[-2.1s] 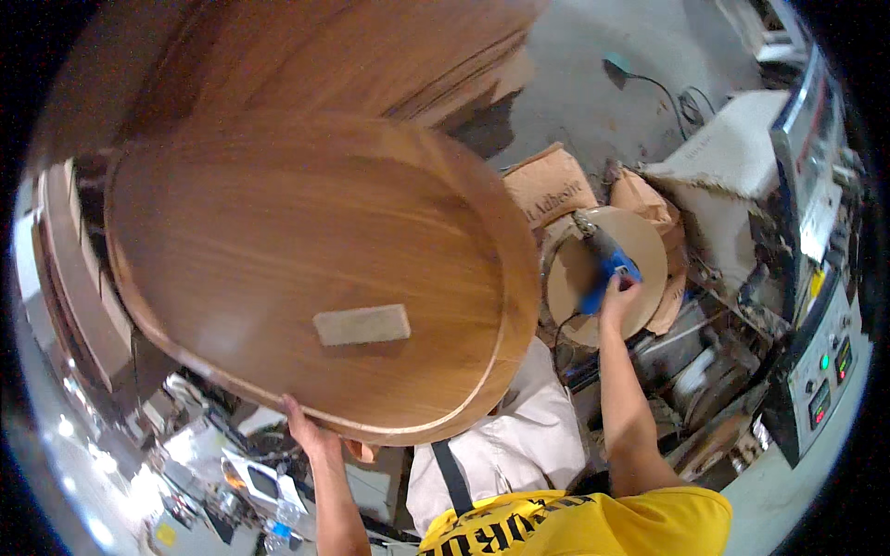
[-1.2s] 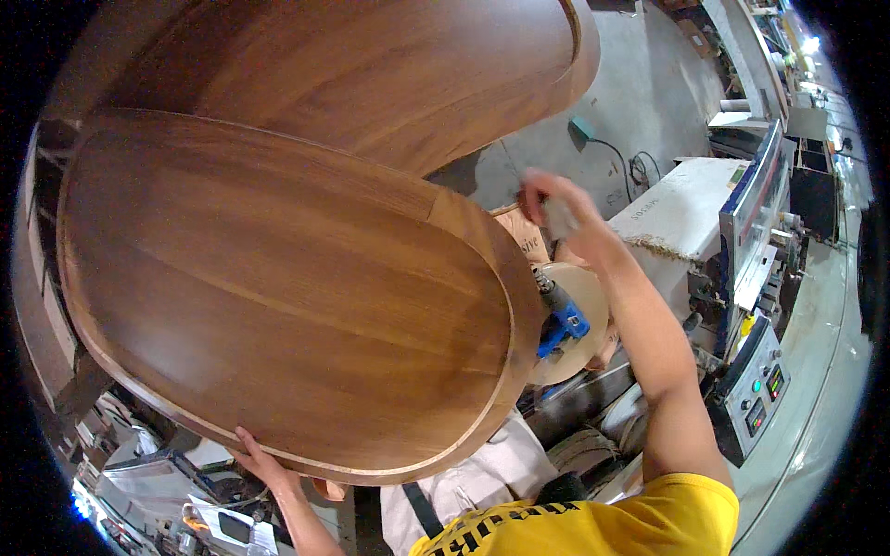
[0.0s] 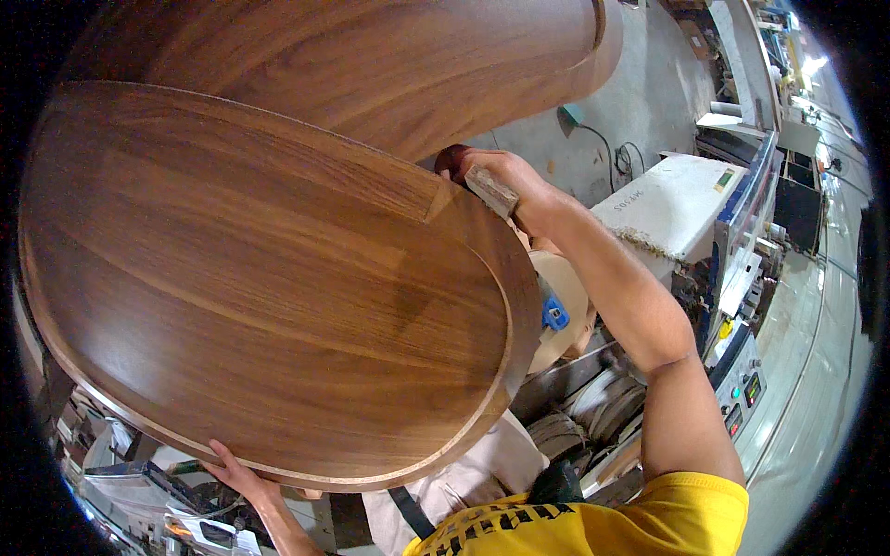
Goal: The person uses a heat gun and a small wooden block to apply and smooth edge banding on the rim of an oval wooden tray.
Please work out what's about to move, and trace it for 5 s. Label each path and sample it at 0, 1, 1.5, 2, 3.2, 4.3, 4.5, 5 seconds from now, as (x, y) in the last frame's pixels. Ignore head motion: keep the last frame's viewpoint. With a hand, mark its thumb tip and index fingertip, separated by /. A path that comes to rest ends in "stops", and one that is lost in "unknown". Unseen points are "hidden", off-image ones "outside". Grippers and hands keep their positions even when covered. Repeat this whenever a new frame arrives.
small wooden block: (491, 192) (495, 199) (507, 204) (493, 210) (511, 224) (486, 201) (472, 182) (477, 180)
right hand: (454, 170)/(442, 172) (467, 172)/(448, 184) (475, 174)/(465, 179) (474, 180)/(453, 190) (491, 187)/(475, 192) (464, 179)/(443, 194) (441, 161)/(426, 182) (433, 146)/(419, 172)

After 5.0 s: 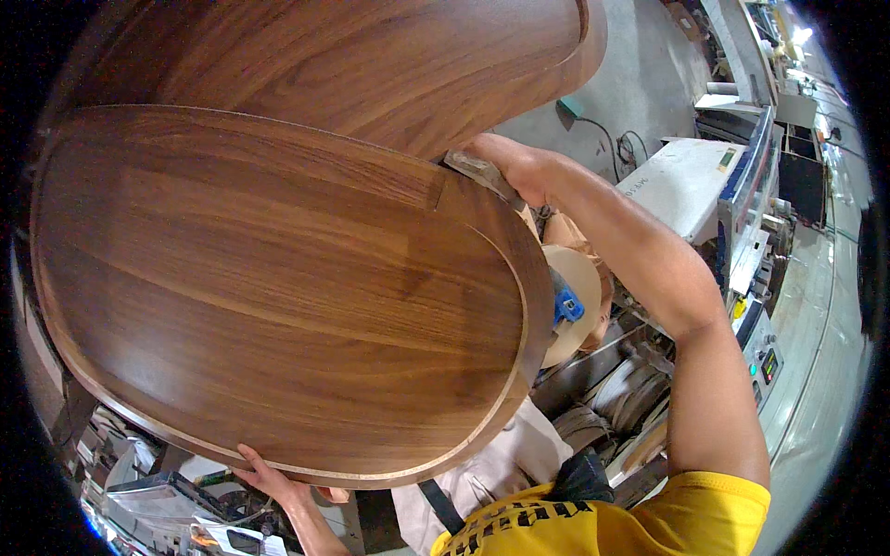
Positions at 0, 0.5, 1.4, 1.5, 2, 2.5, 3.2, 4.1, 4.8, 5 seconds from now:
small wooden block: (483, 179) (481, 181) (490, 179) (490, 180) (485, 180) (482, 179) (497, 191) (516, 217) (537, 269) (534, 302)
right hand: (438, 149)/(426, 175) (438, 168)/(428, 187) (442, 152)/(434, 181) (438, 156)/(429, 186) (435, 155)/(426, 179) (438, 151)/(428, 175) (460, 173)/(440, 194) (488, 189)/(467, 208) (530, 230)/(503, 243) (530, 266)/(503, 275)

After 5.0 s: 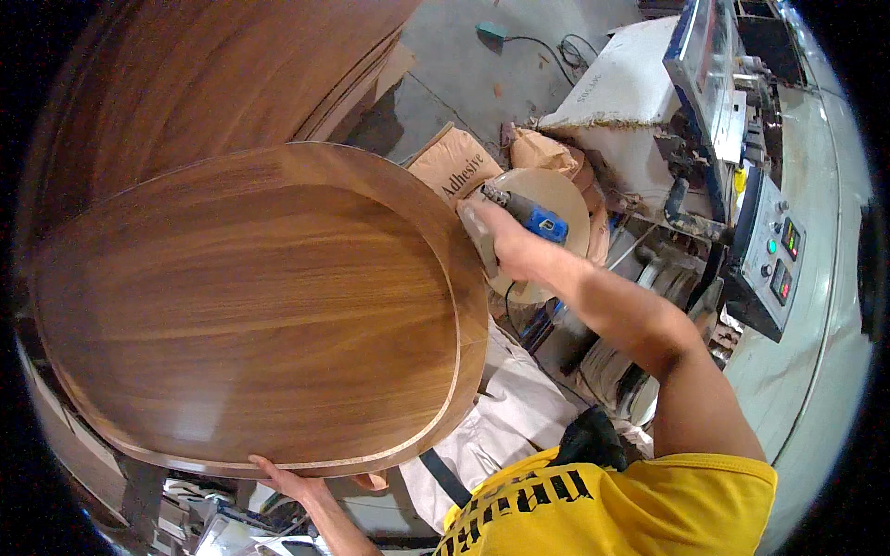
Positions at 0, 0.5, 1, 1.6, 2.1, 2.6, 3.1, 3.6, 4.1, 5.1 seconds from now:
oval wooden tray: (261, 313) (261, 312) (269, 310) (275, 312) (266, 308) (256, 314) (255, 317) (253, 317) (249, 315) (238, 312)
small wooden block: (478, 238) (501, 315) (509, 305) (534, 256) (463, 199) (454, 190) (398, 150) (381, 137) (357, 135) (309, 132)
right hand: (456, 202)/(437, 220) (487, 278)/(477, 273) (481, 263)/(474, 248) (522, 213)/(489, 216) (444, 144)/(405, 183) (428, 147)/(405, 167) (377, 147)/(358, 146) (342, 119)/(335, 141) (320, 116)/(322, 147) (311, 140)/(305, 120)

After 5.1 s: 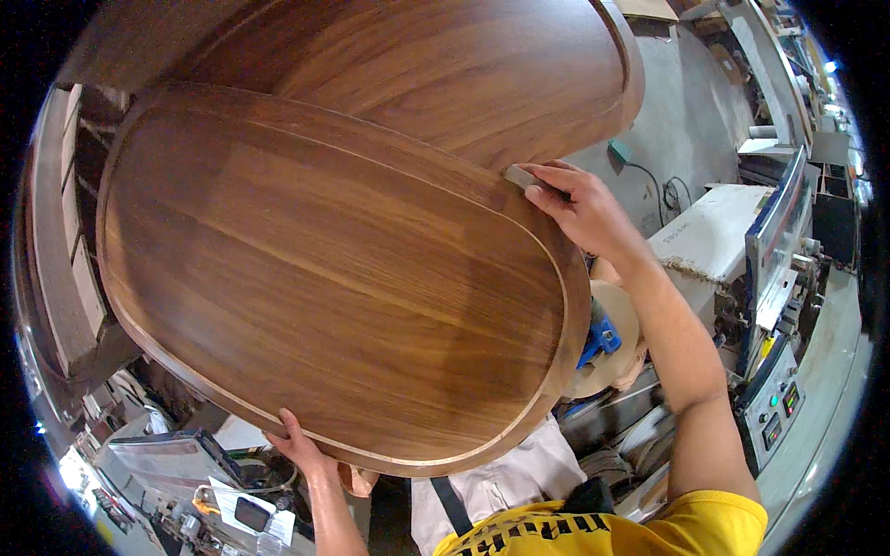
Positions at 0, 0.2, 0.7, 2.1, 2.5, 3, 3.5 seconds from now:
oval wooden tray: (334, 278) (336, 276) (339, 270) (336, 287) (314, 280) (294, 276) (289, 252)
left hand: (283, 410)/(266, 414) (285, 410)/(268, 414) (281, 409)/(267, 417) (284, 398)/(268, 402) (277, 405)/(275, 405) (246, 377)/(251, 381) (252, 381)/(262, 374)
right hand: (532, 190)/(525, 171) (534, 188)/(528, 171) (535, 185)/(535, 172) (764, 280)/(769, 284) (635, 261)/(647, 235) (344, 145)/(364, 104) (327, 91)/(372, 53)

